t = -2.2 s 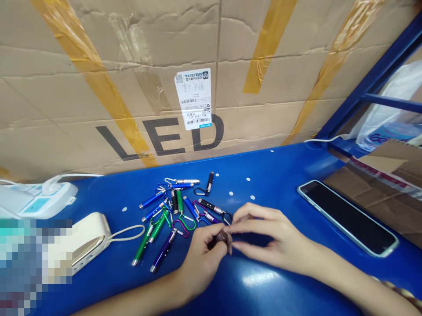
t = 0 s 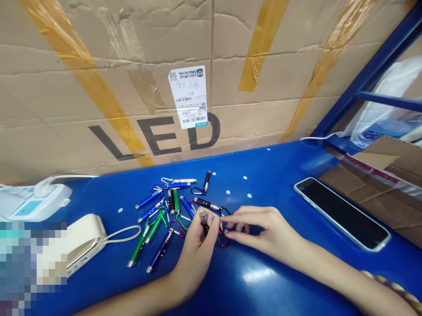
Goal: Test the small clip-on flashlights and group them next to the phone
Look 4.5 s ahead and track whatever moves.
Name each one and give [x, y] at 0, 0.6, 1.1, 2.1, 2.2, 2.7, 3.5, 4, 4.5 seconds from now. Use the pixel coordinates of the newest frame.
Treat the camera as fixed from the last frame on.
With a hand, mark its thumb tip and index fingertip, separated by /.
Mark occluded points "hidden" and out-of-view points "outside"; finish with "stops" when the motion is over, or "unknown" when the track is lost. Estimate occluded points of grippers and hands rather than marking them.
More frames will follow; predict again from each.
red carabiner clip: [226, 237] [227, 224] [228, 218] [226, 221] [225, 222] [225, 220] [229, 217] [223, 214] [223, 222]
left hand: [219, 214]/[213, 229] [223, 216]/[214, 227] [218, 214]/[212, 229] [219, 217]/[206, 224] [219, 216]/[206, 224] [227, 225]/[207, 227] [217, 220]/[211, 229] [219, 215]/[208, 224] [215, 214]/[211, 228]
right hand: [227, 237]/[217, 226] [228, 223]/[223, 222] [228, 215]/[223, 214] [226, 217]/[222, 218] [226, 218]/[222, 219] [227, 217]/[222, 217] [227, 225]/[229, 223] [231, 219]/[223, 218] [221, 228]/[210, 214]

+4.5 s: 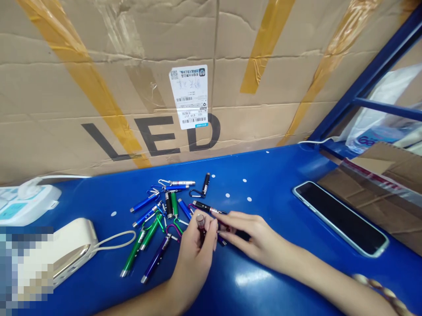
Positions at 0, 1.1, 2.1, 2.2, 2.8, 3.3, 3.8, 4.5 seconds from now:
red mini flashlight: [201, 228] [203, 232] [205, 235] [205, 236] [207, 237] [211, 230] [210, 237] [212, 244]
red carabiner clip: [223, 227] [223, 221] [221, 227] [222, 228] [223, 226] [222, 221] [225, 204] [226, 206]
left hand: [215, 219]/[210, 234] [214, 224]/[218, 225] [223, 233]/[210, 244] [223, 233]/[210, 243] [223, 233]/[209, 244] [218, 229]/[217, 241] [225, 235]/[213, 245] [225, 245]/[216, 257]
right hand: [221, 234]/[209, 219] [226, 224]/[212, 218] [227, 232]/[216, 220] [227, 232]/[215, 220] [229, 229]/[216, 220] [224, 227]/[213, 225] [227, 214]/[218, 204] [220, 252]/[221, 250]

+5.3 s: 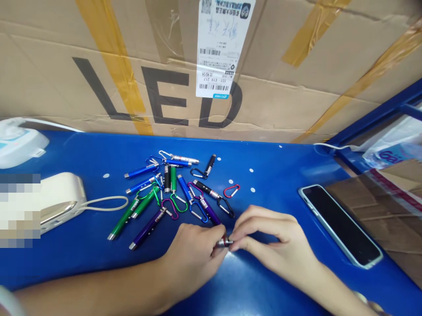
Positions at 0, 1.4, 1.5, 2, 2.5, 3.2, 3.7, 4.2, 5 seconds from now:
red mini flashlight: [220, 243] [222, 253] [222, 254] [221, 251] [222, 241] [206, 215] [207, 224] [217, 243] [223, 244]
red carabiner clip: [231, 190] [231, 190] [231, 190] [231, 190] [231, 192] [235, 201] [230, 231] [229, 234] [231, 228]
left hand: [218, 239]/[214, 255] [218, 236]/[217, 253] [220, 237]/[216, 257] [224, 241]/[222, 255] [222, 242]/[224, 254] [219, 213]/[213, 225] [218, 214]/[214, 232] [219, 232]/[217, 250] [218, 243]/[211, 254]
right hand: [230, 236]/[230, 245] [221, 254]/[236, 286] [221, 257]/[236, 286] [223, 242]/[244, 257] [240, 198]/[233, 189] [237, 202]/[233, 202] [228, 239]/[216, 225] [232, 240]/[224, 230] [239, 235]/[228, 226]

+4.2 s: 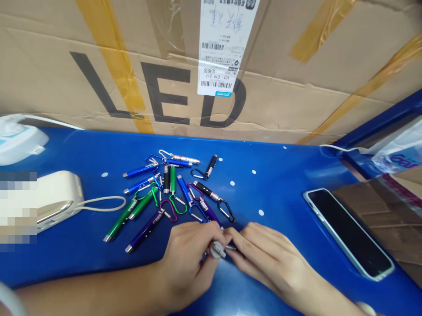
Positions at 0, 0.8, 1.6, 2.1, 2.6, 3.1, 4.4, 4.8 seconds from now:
red mini flashlight: [216, 250] [222, 249] [212, 233] [224, 228] [193, 204] [203, 204] stops
red carabiner clip: [228, 241] [232, 237] [227, 225] [228, 228] [221, 234] [213, 240] stops
silver clip-on flashlight: [186, 159] [186, 159] [186, 159] [186, 159] [186, 159] [186, 159] [176, 163] [158, 152]
pile of colored clip-on flashlights: [167, 190] [167, 190] [167, 190] [167, 190] [167, 190] [175, 187] stops
left hand: [218, 237]/[216, 257] [217, 248]/[209, 260] [221, 240]/[205, 245] [227, 230]/[224, 232] [190, 213]/[201, 202] [171, 211]/[160, 157] [162, 168]/[165, 168] [162, 151]/[163, 151]
right hand: [232, 247]/[223, 235] [240, 242]/[228, 232] [240, 239]/[225, 212] [240, 215]/[228, 202] [234, 209]/[226, 199] [224, 218]/[216, 203] stops

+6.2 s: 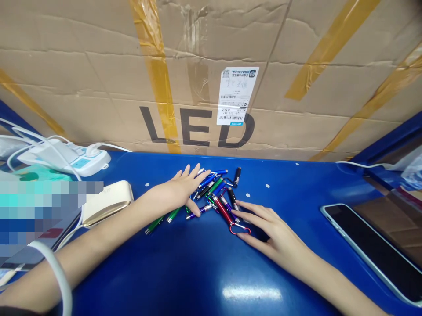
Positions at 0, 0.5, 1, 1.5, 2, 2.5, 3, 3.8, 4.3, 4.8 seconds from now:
red carabiner clip: [240, 229] [240, 229] [240, 229] [240, 229] [240, 229] [240, 229] [240, 229] [240, 229] [240, 229] [233, 221]
black clip-on flashlight: [233, 200] [233, 200] [233, 200] [234, 205] [251, 210] [244, 206] [242, 204] [242, 204] [242, 207] [241, 202]
green clip-on flashlight: [154, 225] [154, 225] [162, 207] [188, 160] [215, 171] [222, 192] [220, 196] [194, 183] [182, 177] [182, 177]
left hand: [199, 218]/[210, 171] [169, 210]/[172, 193] [176, 200]/[174, 199] [190, 164]/[194, 157] [219, 172]/[223, 169] [231, 195]/[235, 188] [222, 196]/[237, 192] [185, 173]/[210, 165] [240, 219]/[244, 191] [231, 214]/[236, 195]
right hand: [241, 233]/[231, 212] [244, 225]/[234, 212] [244, 225]/[234, 211] [246, 222]/[235, 216] [265, 210]/[253, 202] [250, 218]/[240, 215] [248, 219]/[238, 211] [247, 220]/[237, 216] [243, 225]/[239, 213] [248, 217]/[242, 217]

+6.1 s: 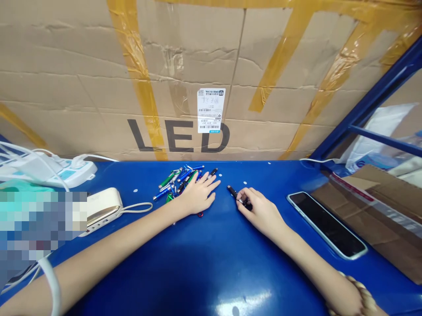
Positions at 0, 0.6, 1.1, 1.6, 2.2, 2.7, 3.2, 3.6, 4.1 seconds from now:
red mini flashlight: hidden [177, 204] [176, 191] stops
red carabiner clip: [200, 214] [180, 209] [176, 207] stops
black clip-on flashlight: [235, 194] [227, 200] [218, 212] [213, 212] [204, 214] [203, 214] [204, 215] [205, 215] [204, 219]
pile of colored clip-on flashlights: [184, 184] [163, 183] stops
left hand: [215, 193]/[220, 182] [183, 188]/[194, 175] [220, 214]/[219, 219] [217, 215]/[215, 221] [211, 208]/[205, 222] [212, 207]/[206, 221] [212, 206]/[211, 213] [214, 211]/[214, 214] [213, 211]/[206, 222]
right hand: [239, 202]/[237, 202] [233, 206]/[228, 200] [223, 214]/[218, 204] [223, 218]/[214, 205] [221, 221]/[212, 205] [223, 219]/[215, 210] [226, 209]/[226, 222] [226, 202]/[230, 223] [219, 223]/[214, 221]

